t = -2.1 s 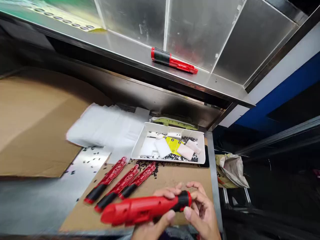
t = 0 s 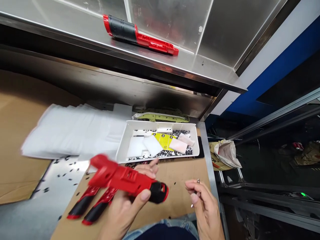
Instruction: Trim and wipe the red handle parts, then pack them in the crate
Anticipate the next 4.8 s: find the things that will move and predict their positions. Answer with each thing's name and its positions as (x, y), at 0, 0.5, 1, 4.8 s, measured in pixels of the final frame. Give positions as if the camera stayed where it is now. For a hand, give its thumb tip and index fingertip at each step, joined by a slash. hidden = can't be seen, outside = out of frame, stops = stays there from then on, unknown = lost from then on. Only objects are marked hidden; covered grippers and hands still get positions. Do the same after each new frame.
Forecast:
red and black handle part: (130, 180) (152, 201) (152, 209) (163, 209)
metal nail clipper: (195, 193) (182, 217) outside hidden
left hand: (153, 186)/(154, 178) (153, 185)/(161, 177) (153, 188)/(160, 178) (166, 188)/(169, 175)
right hand: (195, 194)/(184, 186) (187, 225)/(191, 206) outside unknown

